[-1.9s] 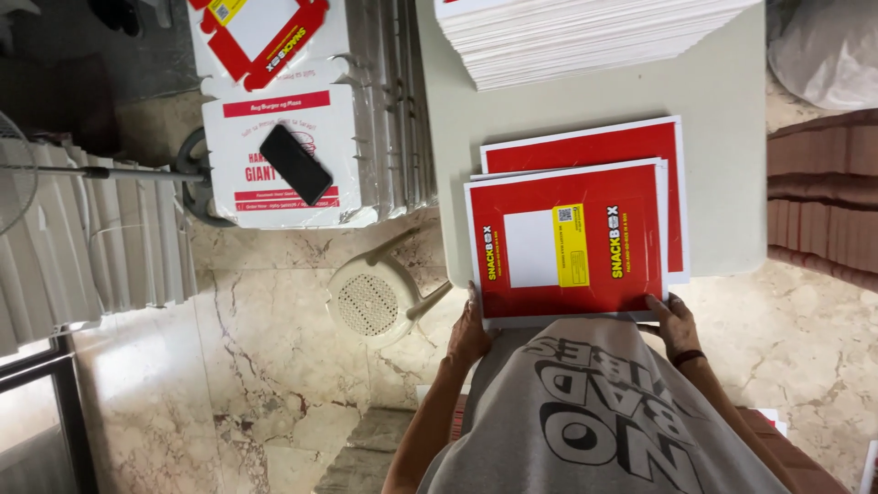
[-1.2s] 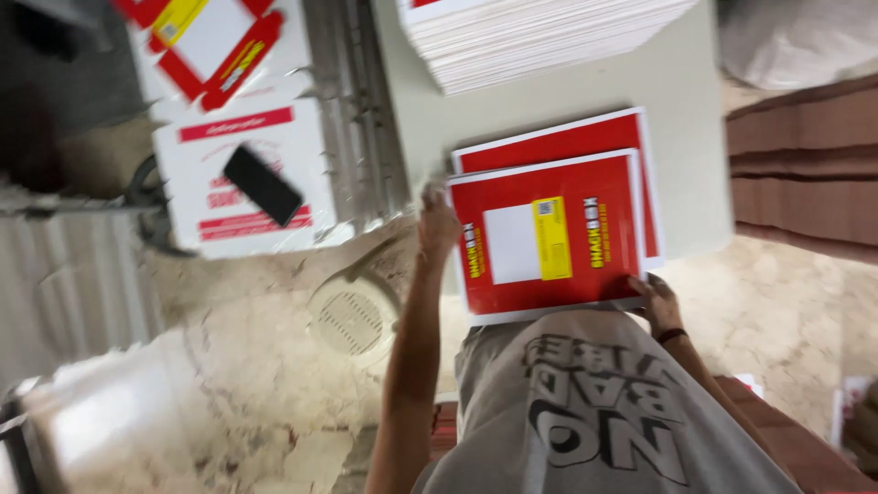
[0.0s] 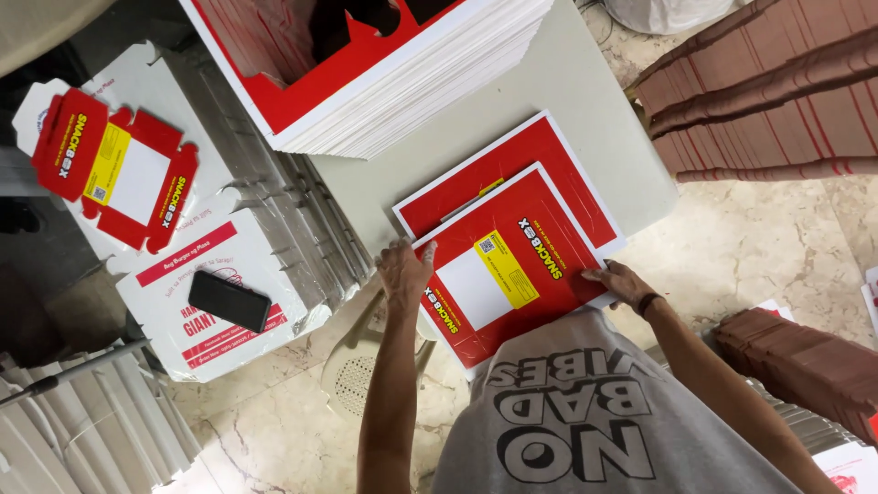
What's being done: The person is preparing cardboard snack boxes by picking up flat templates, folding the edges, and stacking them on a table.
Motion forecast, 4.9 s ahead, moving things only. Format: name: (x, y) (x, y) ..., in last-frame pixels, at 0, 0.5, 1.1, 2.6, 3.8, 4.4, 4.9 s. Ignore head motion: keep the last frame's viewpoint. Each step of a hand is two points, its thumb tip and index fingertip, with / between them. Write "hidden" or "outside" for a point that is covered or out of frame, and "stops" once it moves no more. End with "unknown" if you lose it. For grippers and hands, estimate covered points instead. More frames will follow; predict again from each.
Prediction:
red snack box templates: (509, 268) (505, 267) (500, 260) (512, 246) (528, 239) (526, 245) (529, 249)
left hand: (433, 246)/(408, 244) (473, 239)/(452, 219) (504, 228)/(487, 194) (459, 326)/(436, 314) (593, 269)/(581, 210) (566, 263)/(588, 213) (570, 256)/(585, 210)
right hand: (586, 271)/(596, 273) (585, 259)/(597, 278) (583, 275)/(592, 276) (613, 265)/(617, 249) (609, 275)/(612, 264) (598, 210)/(611, 229) (546, 169)/(568, 187)

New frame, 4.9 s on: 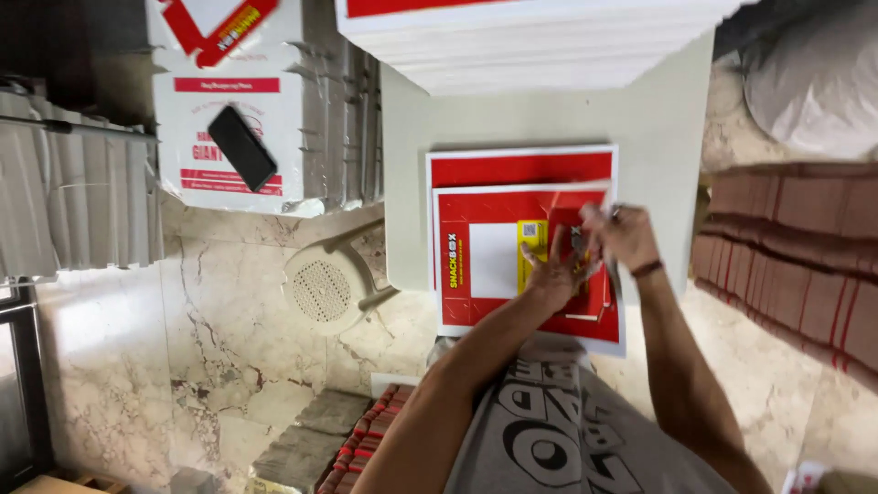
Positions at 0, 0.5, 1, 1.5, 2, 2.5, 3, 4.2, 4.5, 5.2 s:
red snack box templates: (527, 261) (534, 243) (539, 250) (543, 242) (547, 242) (550, 242) (551, 243) (521, 243) (515, 242) (509, 223)
left hand: (558, 288)/(597, 257) (534, 285)/(585, 275) (542, 303)/(589, 280) (529, 294)/(568, 269) (513, 292)/(551, 268) (487, 305)/(521, 258) (478, 267)/(521, 242) (456, 358)/(470, 348) (516, 321)/(531, 296) (567, 291)/(592, 239)
right hand: (587, 201)/(595, 229) (667, 317)/(634, 325) (564, 316)/(565, 316) (562, 307)/(558, 318) (535, 313)/(533, 311) (491, 314)/(511, 309) (497, 311)/(508, 314) (637, 301)/(635, 291) (559, 328)/(560, 334) (574, 303)/(575, 315)

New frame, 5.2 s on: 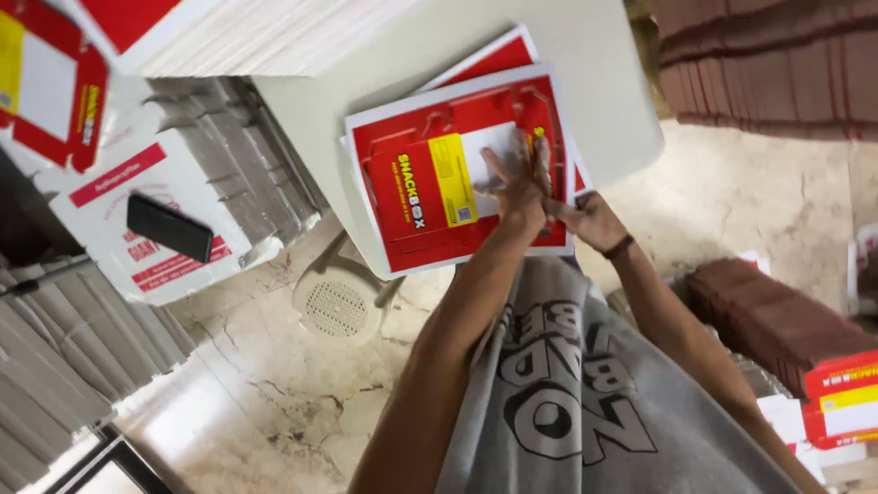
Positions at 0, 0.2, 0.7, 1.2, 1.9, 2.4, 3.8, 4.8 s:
red snack box templates: (461, 176) (475, 175) (487, 173) (496, 170) (505, 186) (502, 185) (501, 173) (501, 173)
red and white cardboard offcut frames: hidden hidden hidden hidden hidden hidden (279, 26) outside
left hand: (543, 217)/(543, 153) (533, 199)/(536, 155) (516, 234)/(513, 175) (510, 227)/(516, 175) (500, 235)/(512, 181) (413, 194)/(392, 142) outside outside
right hand: (557, 224)/(564, 235) (564, 215)/(589, 236) (574, 226)/(555, 247) (527, 235)/(513, 265) (517, 254)/(521, 299) (622, 225)/(653, 216) (578, 54)/outside outside

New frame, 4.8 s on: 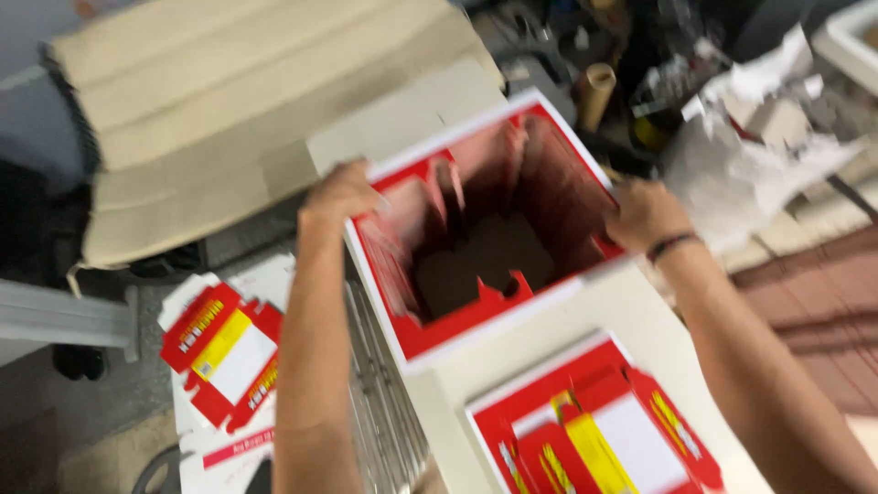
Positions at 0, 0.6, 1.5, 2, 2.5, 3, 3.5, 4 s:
red snack box templates: (610, 442) (607, 456) (613, 477) (589, 455) outside outside outside outside
red and white cardboard offcut frames: (483, 226) (458, 217) stops
left hand: (378, 207)/(362, 163) outside/(515, 485) outside/(512, 477) (519, 484)/(508, 471) outside outside outside outside
right hand: (604, 208)/(624, 210) (679, 428)/(681, 412) (713, 477)/(705, 456) (724, 476)/(712, 459) outside outside outside outside

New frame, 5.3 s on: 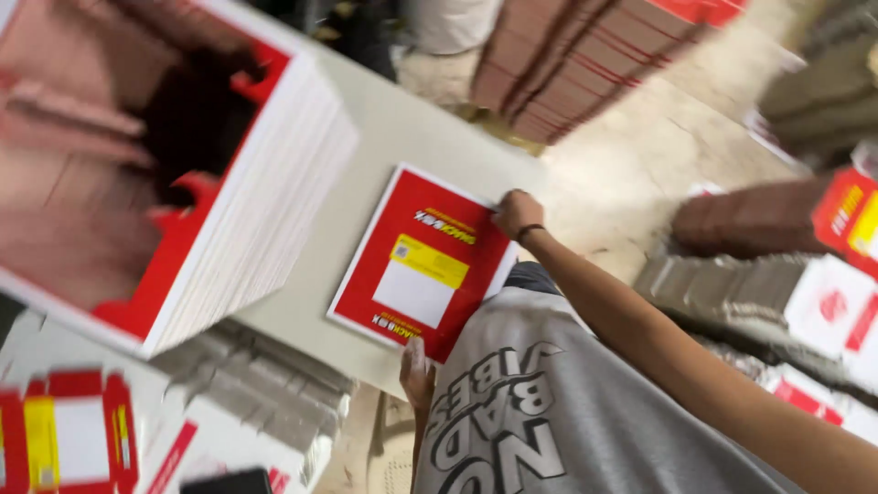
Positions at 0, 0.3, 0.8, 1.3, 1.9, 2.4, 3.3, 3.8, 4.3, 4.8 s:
red snack box template sheets: (424, 262) (422, 264) (431, 257) (431, 263) (471, 274) (416, 257) (454, 269) (464, 274) stops
left hand: (439, 359)/(419, 331) (413, 351)/(414, 335) (430, 334)/(415, 335) (422, 350)/(405, 355) (465, 385)/(442, 380) (316, 374)/(344, 363) (503, 275)/(448, 257) (522, 247)/(467, 215) (508, 260)/(484, 219) (506, 256)/(483, 223)
right hand: (499, 216)/(503, 211) (501, 211)/(501, 202) (501, 221)/(503, 209) (506, 234)/(507, 229) (548, 220)/(533, 205) (452, 161)/(466, 182) (528, 236)/(521, 241) (540, 245)/(550, 254) (483, 209)/(508, 218) (435, 208)/(464, 213)

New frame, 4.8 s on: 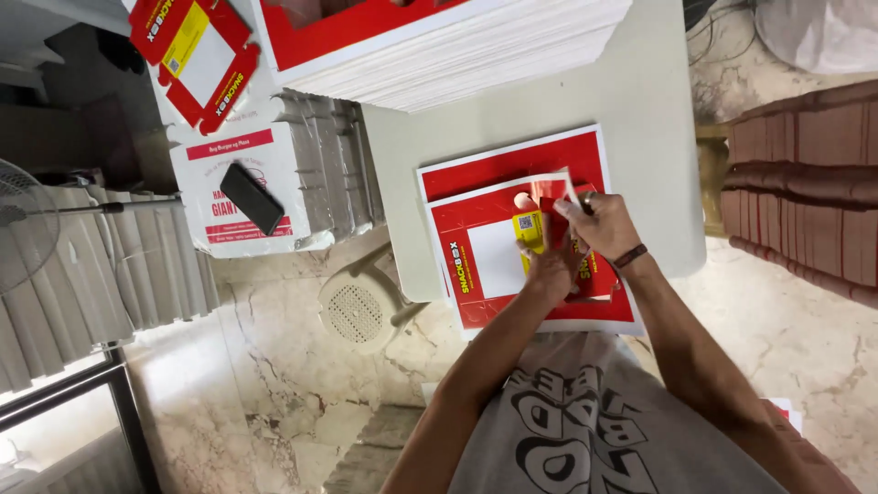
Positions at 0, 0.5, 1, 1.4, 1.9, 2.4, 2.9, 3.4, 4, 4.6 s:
red snack box template sheets: (532, 254) (535, 239) (547, 235) (544, 236) (549, 229) (549, 236) (552, 240) (551, 236) (494, 241) (509, 233)
left hand: (570, 283)/(586, 241) (540, 289)/(578, 256) (548, 279)/(583, 246) (522, 285)/(561, 249) (496, 306)/(518, 256) (495, 274)/(518, 242) (485, 245)/(514, 211) (470, 242)/(457, 208) (516, 314)/(523, 285) (562, 284)/(584, 233)
right hand: (567, 194)/(582, 225) (629, 312)/(603, 320) (575, 289)/(574, 296) (544, 290)/(554, 278) (516, 307)/(529, 307) (497, 306)/(511, 299) (459, 317)/(460, 302) (537, 307)/(531, 330) (580, 315)/(578, 321) (581, 293)/(599, 318)

